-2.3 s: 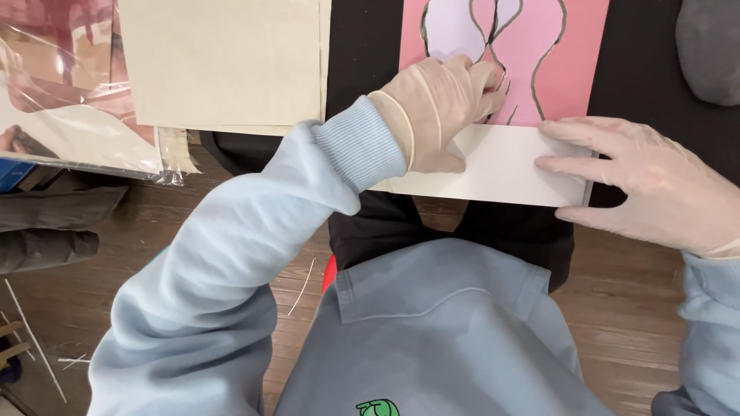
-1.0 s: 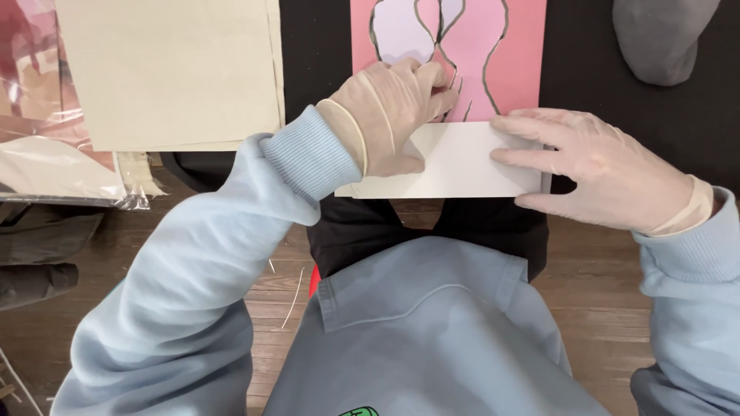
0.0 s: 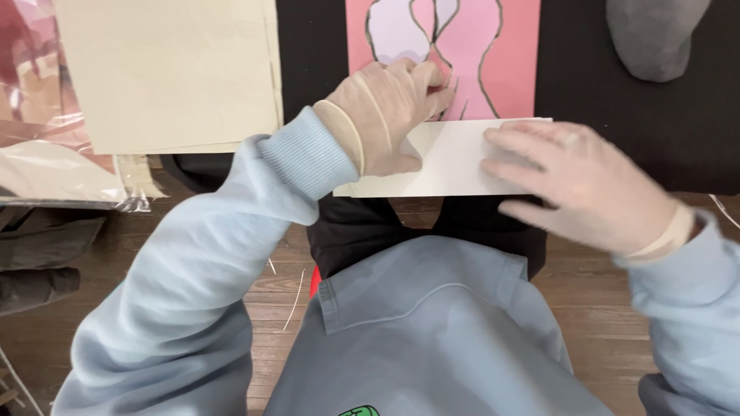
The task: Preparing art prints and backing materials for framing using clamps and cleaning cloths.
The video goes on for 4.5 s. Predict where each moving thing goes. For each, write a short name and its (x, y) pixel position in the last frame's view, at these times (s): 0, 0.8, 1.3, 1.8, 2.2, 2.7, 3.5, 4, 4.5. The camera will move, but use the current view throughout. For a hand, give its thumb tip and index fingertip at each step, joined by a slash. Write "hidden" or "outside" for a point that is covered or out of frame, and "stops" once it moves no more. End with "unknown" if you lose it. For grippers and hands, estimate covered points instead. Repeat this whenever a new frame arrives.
white card strips: (449, 158) (433, 158) (421, 164) (412, 173) (422, 151) (425, 151) (421, 158) (423, 159) (416, 158)
orange spring clamp: hidden hidden hidden hidden (700, 96) (646, 112) (500, 271) (491, 222) (488, 216)
left hand: (408, 148)/(444, 83) (415, 170)/(424, 148) (407, 193)/(423, 155) (407, 192)/(413, 160) (418, 172)/(425, 141) (420, 159)/(431, 135) (414, 162)/(429, 141) (415, 166)/(429, 141) (416, 175)/(423, 139)
right hand: (511, 200)/(493, 169) (476, 184)/(449, 159) (427, 23)/outside unknown

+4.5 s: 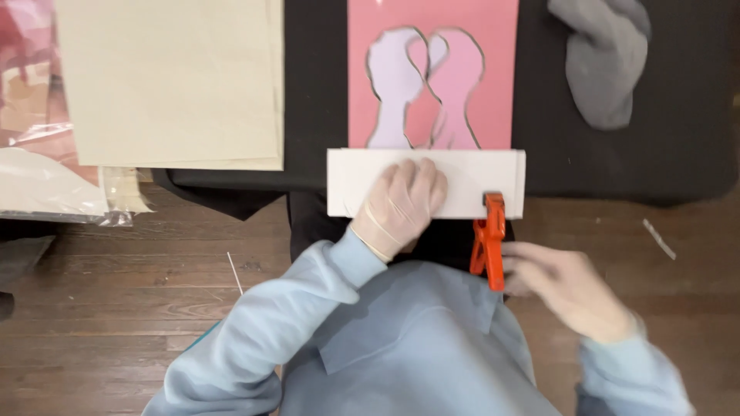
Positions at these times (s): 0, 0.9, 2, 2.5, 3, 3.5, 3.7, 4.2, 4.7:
white card strips: (425, 184) (424, 197) (448, 174) (452, 178) (450, 170) (438, 197) (422, 209) (405, 199) (405, 199)
orange spring clamp: hidden outside (408, 271) (397, 233) (392, 229) (371, 247) stops
gray cleaning cloth: (604, 58) (604, 58) (604, 58) (604, 58) (604, 58) (604, 58) (604, 58) (604, 58) (611, 9)
left hand: (424, 199)/(434, 168) (398, 221)/(399, 181) (372, 192)/(431, 168) (371, 204)/(435, 175) (380, 192)/(441, 169) (404, 187)/(427, 168) (391, 199)/(423, 171) (435, 127)/(411, 86) (459, 127)/(408, 64)
right hand: (516, 262)/(502, 246) outside (408, 314)/(396, 291) (392, 269)/(386, 252) (396, 264)/(385, 245) (452, 146)/(441, 103) (437, 115)/(414, 54) (450, 31)/(423, 4) (677, 29)/outside

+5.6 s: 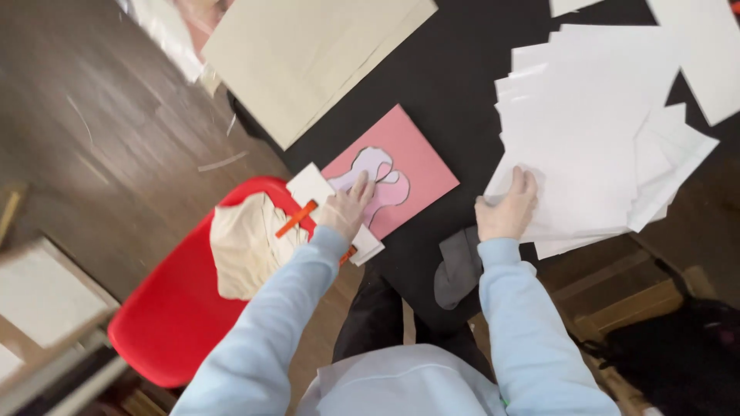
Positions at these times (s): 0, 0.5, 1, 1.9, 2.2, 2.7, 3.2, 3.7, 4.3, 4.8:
gray cleaning cloth: (458, 266) (458, 266) (458, 266) (458, 266) (458, 266) (436, 269) (417, 195) (440, 186) (403, 180) (398, 125)
white paper sheet: (572, 144) (486, 140) (412, 155) (420, 150) (411, 161) stops
left hand: (350, 209)/(368, 180) (354, 216)/(372, 183) (364, 222)/(371, 185) (363, 225)/(369, 187) (391, 207)/(386, 162) (396, 210)/(388, 160) (396, 213)/(388, 163) (396, 214)/(387, 165) (395, 215)/(386, 168) (396, 219)/(385, 173)
right hand: (481, 199)/(518, 167) (453, 221)/(445, 205) (411, 233)/(403, 217) (396, 190)/(407, 140) (394, 190)/(405, 140) (428, 271)/(448, 252) (410, 220)/(414, 200) (431, 211)/(421, 197) (413, 198)/(404, 179) (401, 159)/(390, 139)

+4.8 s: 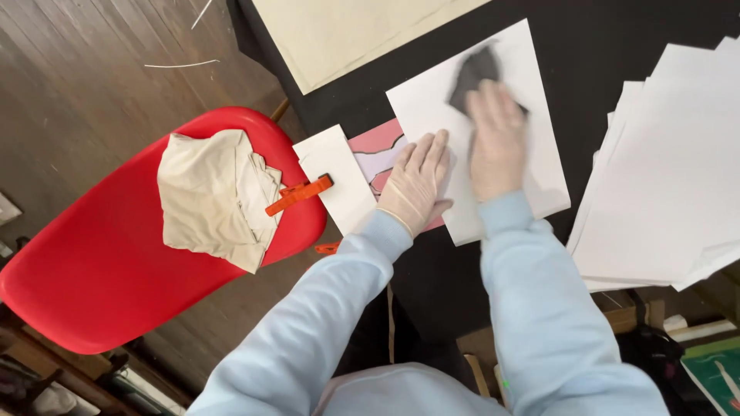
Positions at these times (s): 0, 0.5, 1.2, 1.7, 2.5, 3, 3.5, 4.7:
gray cleaning cloth: (481, 87) (472, 90) (455, 81) (484, 137) (471, 203) (464, 104) (455, 60) (503, 142)
right hand: (476, 136)/(466, 107) (469, 120)/(453, 94) (465, 135)/(448, 107) (479, 165)/(472, 135) (486, 220)/(482, 196) (471, 147)/(460, 115) (458, 120)/(445, 81) (485, 176)/(484, 151)

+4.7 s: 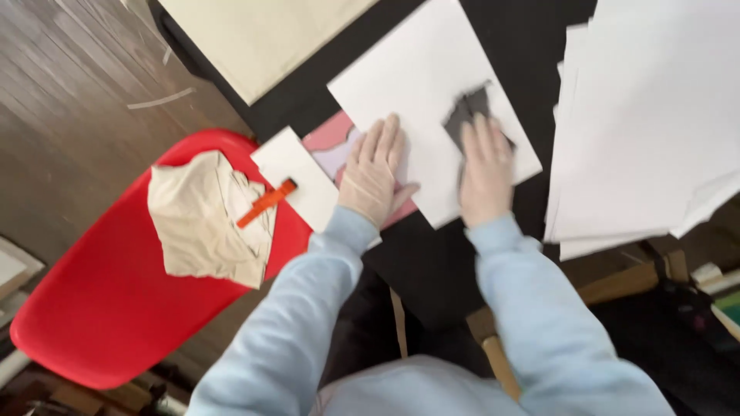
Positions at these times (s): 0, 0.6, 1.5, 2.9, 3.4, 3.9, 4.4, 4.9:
orange spring clamp: (267, 202) (267, 202) (267, 202) (267, 202) (267, 202) (267, 202) (288, 181) (290, 186)
gray cleaning cloth: (473, 121) (480, 130) (425, 57) (461, 272) stops
white paper sheet: (435, 113) (435, 113) (435, 113) (429, 107) (593, 138) (615, 128) stops
left hand: (416, 193)/(397, 133) (416, 192)/(399, 130) (418, 188)/(398, 127) (402, 178)/(392, 124) (407, 175)/(392, 126) (394, 166)/(392, 129) (288, 208)/(268, 167) (286, 203)/(277, 192)
right hand: (458, 158)/(455, 133) (461, 160)/(456, 131) (418, 109)/(397, 81) (497, 162)/(533, 126) (652, 205)/(672, 186) (418, 195)/(416, 167) (405, 187)/(406, 152) (404, 189)/(402, 151)

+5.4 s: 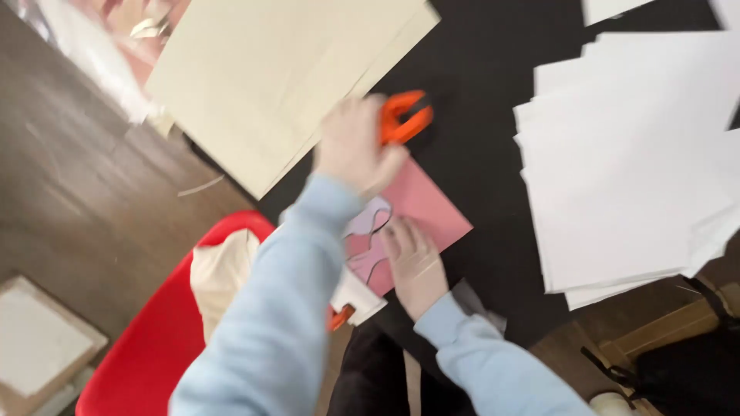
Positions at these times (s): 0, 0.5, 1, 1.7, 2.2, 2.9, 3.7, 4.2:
white card strips: (353, 291) (353, 291) (353, 291) (353, 291) (353, 291) (337, 247) (306, 284) (280, 305)
orange spring clamp: (340, 317) (342, 309) (344, 302) (299, 326) (541, 33) (442, 120) (442, 120) hidden
right hand: (399, 252)/(392, 224) (405, 249)/(398, 219) (408, 246)/(404, 215) (401, 250)/(405, 215) (395, 243)/(397, 220) (396, 247)/(398, 211) stops

